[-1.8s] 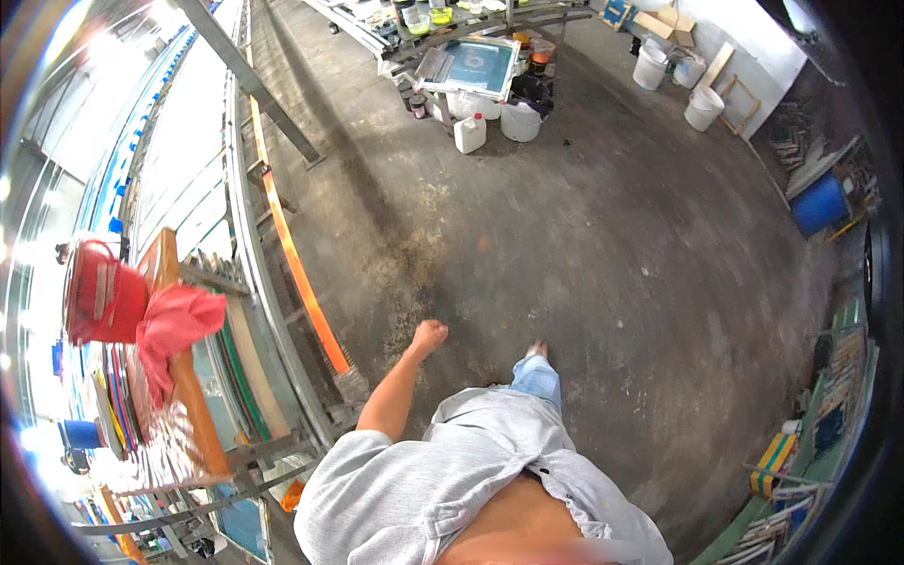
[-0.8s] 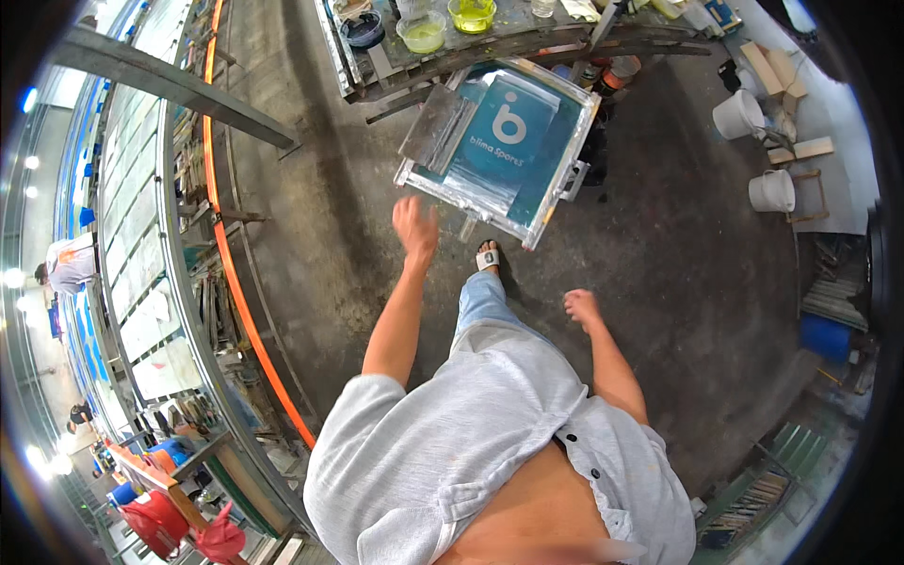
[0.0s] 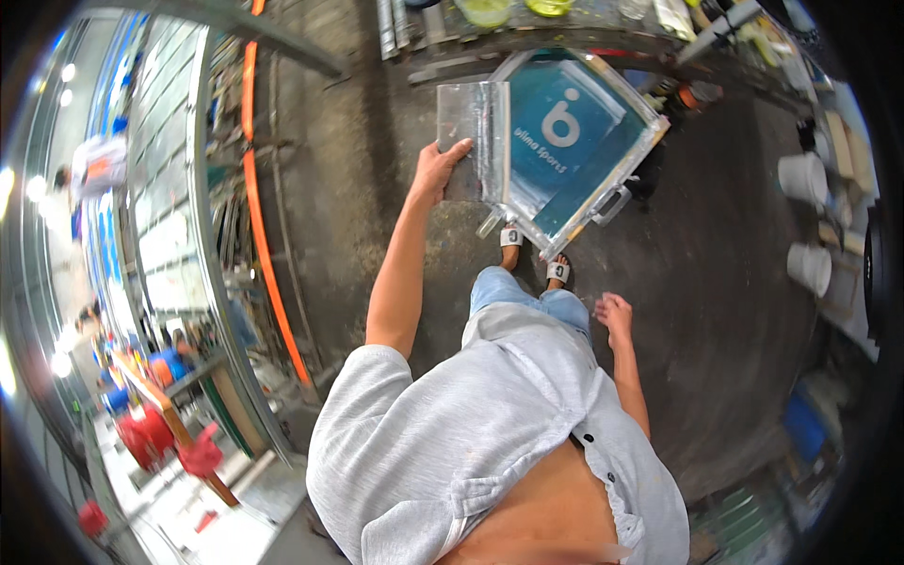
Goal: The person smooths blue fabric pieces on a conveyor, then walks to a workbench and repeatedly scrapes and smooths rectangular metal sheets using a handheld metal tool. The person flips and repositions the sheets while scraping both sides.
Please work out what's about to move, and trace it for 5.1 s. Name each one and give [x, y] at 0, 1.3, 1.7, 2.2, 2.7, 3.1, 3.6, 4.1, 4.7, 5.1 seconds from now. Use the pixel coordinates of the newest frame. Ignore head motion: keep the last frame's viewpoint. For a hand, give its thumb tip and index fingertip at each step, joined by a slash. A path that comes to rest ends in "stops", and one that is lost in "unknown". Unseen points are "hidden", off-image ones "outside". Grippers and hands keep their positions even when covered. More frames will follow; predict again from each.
gray metal squeegee: [472, 141] [441, 399] [424, 405] [284, 468] [299, 445] [302, 443] [305, 430] [309, 375] [317, 337] [253, 347]
left hand: [468, 141]/[468, 145] [423, 354]/[465, 348] [417, 371]/[448, 355] [240, 402]/[250, 384] [236, 361]/[248, 346] [242, 359]/[255, 342] [255, 341]/[261, 316] [299, 349]/[297, 301] [330, 347]/[322, 338] [265, 348]/[264, 348]
right hand: [604, 298]/[599, 297] [447, 410]/[458, 393] [433, 405]/[440, 388] [365, 521]/[299, 462] [380, 529]/[311, 474] [374, 532]/[305, 454] [383, 510]/[316, 483] [409, 382]/[367, 340] [296, 282]/[305, 277] [287, 282]/[285, 271]

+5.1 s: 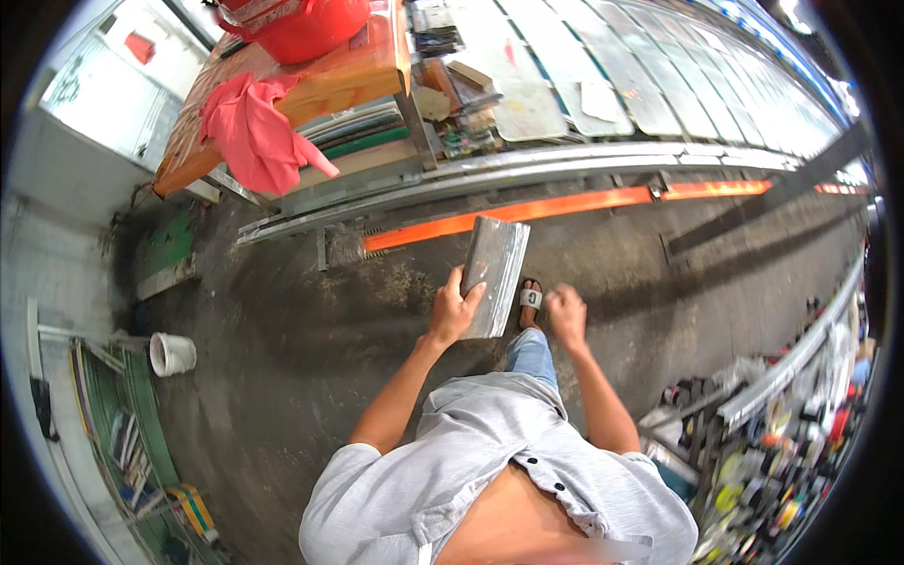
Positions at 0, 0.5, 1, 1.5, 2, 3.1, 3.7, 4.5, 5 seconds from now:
gray metal squeegee: [493, 275] [514, 221] [546, 192] [567, 173] [570, 131] [561, 125] stops
black and tan sandpaper sheet: [431, 102] [426, 84] [422, 66] [651, 151] [535, 131] [597, 110] [582, 121] [577, 131] [579, 128]
small wooden block: [469, 75] [469, 75] [469, 75] [469, 75] [469, 75] [596, 98] hidden hidden hidden
left hand: [483, 284]/[472, 270] [510, 247]/[483, 240] [540, 186]/[526, 176] [553, 177]/[538, 160] [540, 141]/[535, 138] [591, 150]/[577, 116] [563, 135]/[552, 126] [556, 146]/[549, 145] [553, 146]/[547, 136]
right hand: [549, 294]/[558, 287] [425, 107]/[427, 100] [446, 82]/[450, 85] [652, 181]/[651, 183] [560, 150]/[560, 152] [600, 147]/[578, 139] [592, 156]/[567, 149] stops

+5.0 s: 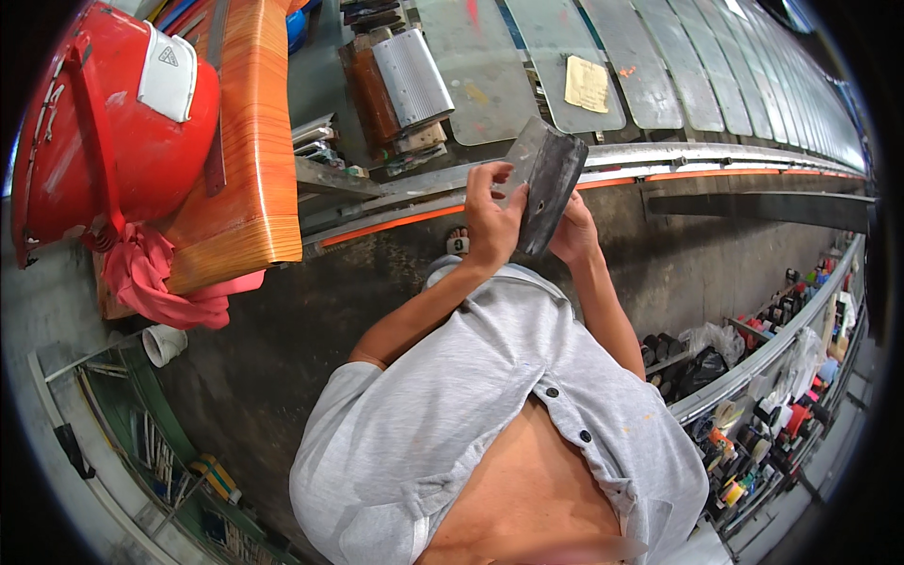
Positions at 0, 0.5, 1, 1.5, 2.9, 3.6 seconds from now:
gray metal squeegee: [525, 148] [525, 148] [525, 148] [525, 148] [637, 177] [640, 174]
black and tan sandpaper sheet: [551, 191] [553, 188] [533, 203] [555, 221] [629, 201] [625, 204]
small wooden block: hidden [559, 136] [548, 193] [559, 201] [640, 206] [636, 207]
left hand: [517, 181]/[511, 167] [542, 185]/[543, 169] [528, 194]/[542, 188] [544, 228]/[552, 226] [636, 170]/[629, 129] [636, 170]/[629, 129]
right hand: [560, 196]/[544, 180] [551, 205]/[558, 169] [538, 216]/[552, 180] [547, 241]/[562, 202] [620, 199]/[645, 204] [615, 204]/[641, 206]

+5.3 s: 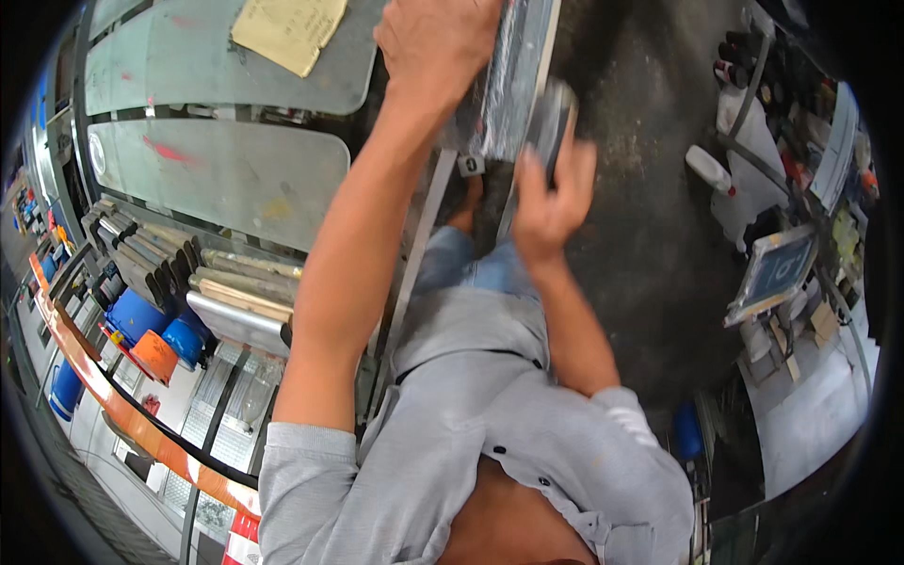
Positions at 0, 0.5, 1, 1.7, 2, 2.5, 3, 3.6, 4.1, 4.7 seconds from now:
gray metal squeegee: [497, 78] [499, 74] [505, 71] [506, 38] [506, 38] [507, 54] [588, 46] [470, 61] [493, 62] [492, 57]
black and tan sandpaper sheet: [544, 141] [522, 226] [564, 73] outside [571, 3] [528, 211] [651, 184] [519, 145] [531, 112] [556, 70]
small wooden block: [568, 110] [539, 183] hidden hidden hidden [547, 186] [544, 157] [539, 121] [559, 82] [585, 54]
left hand: outside outside outside outside outside outside [475, 36]/outside [429, 59]/[405, 10] [477, 13]/outside [482, 16]/outside
right hand: [526, 171]/[562, 129] [518, 221]/[549, 180] [542, 108]/[579, 63] [558, 8]/outside [557, 22]/outside [522, 221]/[555, 182] [641, 190]/[673, 164] [510, 161]/[542, 117] [522, 115]/[563, 76] [547, 62]/[590, 22]

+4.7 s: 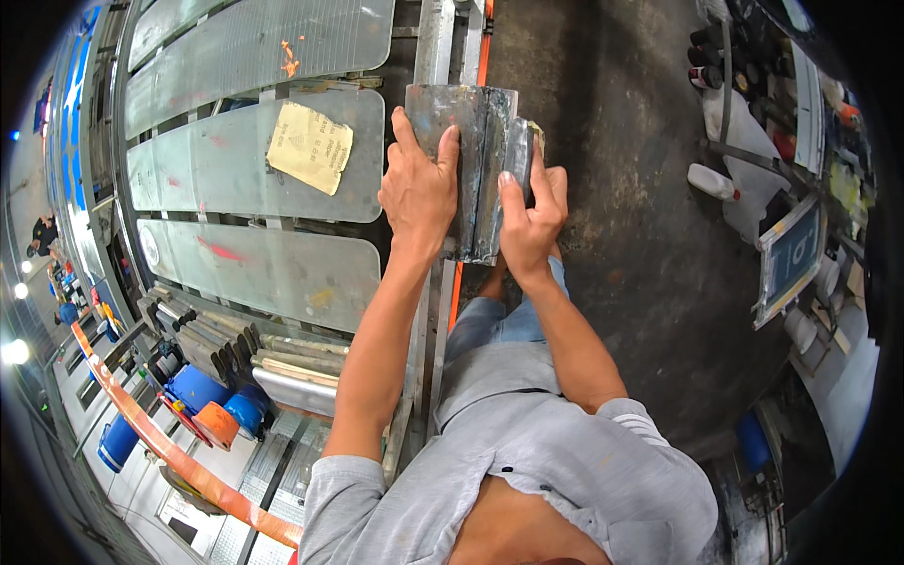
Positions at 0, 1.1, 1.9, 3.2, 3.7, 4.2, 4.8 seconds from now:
gray metal squeegee: [463, 169] [461, 168] [474, 168] [474, 176] [455, 143] [47, 173] hidden
black and tan sandpaper sheet: [517, 162] [516, 115] [517, 176] [503, 295] [698, 307] [717, 261] [701, 245]
small wooden block: [537, 141] [536, 98] [540, 162] [516, 267] hidden hidden hidden
left hand: [453, 130]/[394, 111] [452, 125]/[391, 109] [455, 118]/[401, 114] [454, 112]/[399, 107] [439, 100]/[408, 113] unknown
right hand: [509, 157]/[533, 112] [509, 141]/[532, 98] [504, 218]/[533, 178] [503, 297]/[523, 265] [696, 311]/[718, 291] [719, 262]/[727, 241] [704, 247]/[707, 224]

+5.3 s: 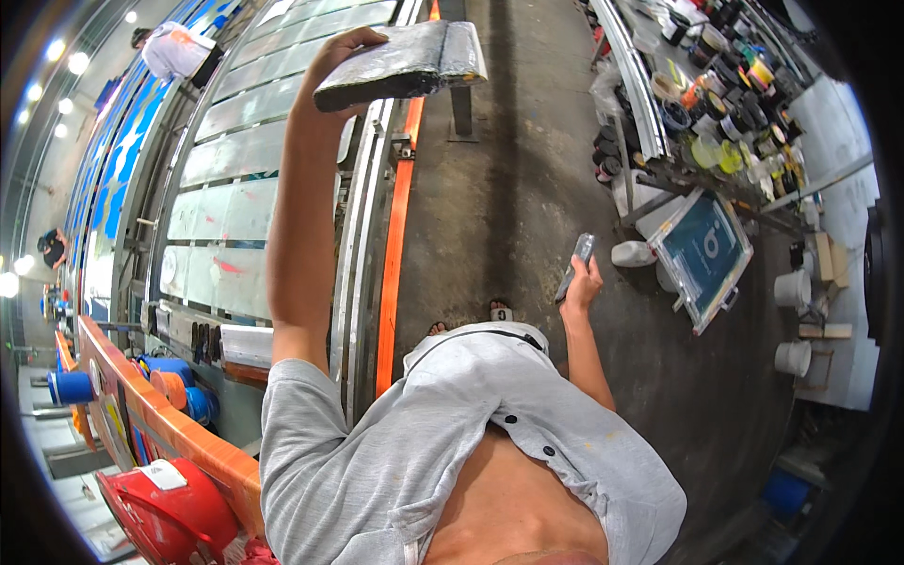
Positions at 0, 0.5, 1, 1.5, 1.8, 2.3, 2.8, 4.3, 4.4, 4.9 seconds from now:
gray metal squeegee: [403, 64] [485, 81] [506, 90] [514, 96] [467, 146] [363, 229] stops
black and tan sandpaper sheet: [578, 260] [584, 273] [587, 273] [589, 274] [582, 282] [443, 257] [390, 213] [396, 273] [404, 316] [389, 267]
small wooden block: hidden hidden hidden hidden hidden hidden [398, 199] [402, 262] [410, 302] [397, 252]
left hand: [377, 30]/[388, 40] [470, 47]/[473, 57] [495, 57]/[501, 67] [500, 65]/[504, 74] [443, 116]/[442, 94] [355, 213]/[331, 203] [361, 220]/[342, 201] [360, 217]/[341, 201] [360, 216]/[340, 201] [362, 210]/[343, 198]
right hand: [576, 256]/[583, 246] [585, 267]/[592, 258] [587, 268]/[595, 259] [588, 267]/[597, 259] [580, 275]/[589, 267] [441, 262]/[451, 240] [389, 222]/[398, 197] [393, 286]/[402, 259] [401, 325]/[409, 298] [387, 266]/[395, 239]

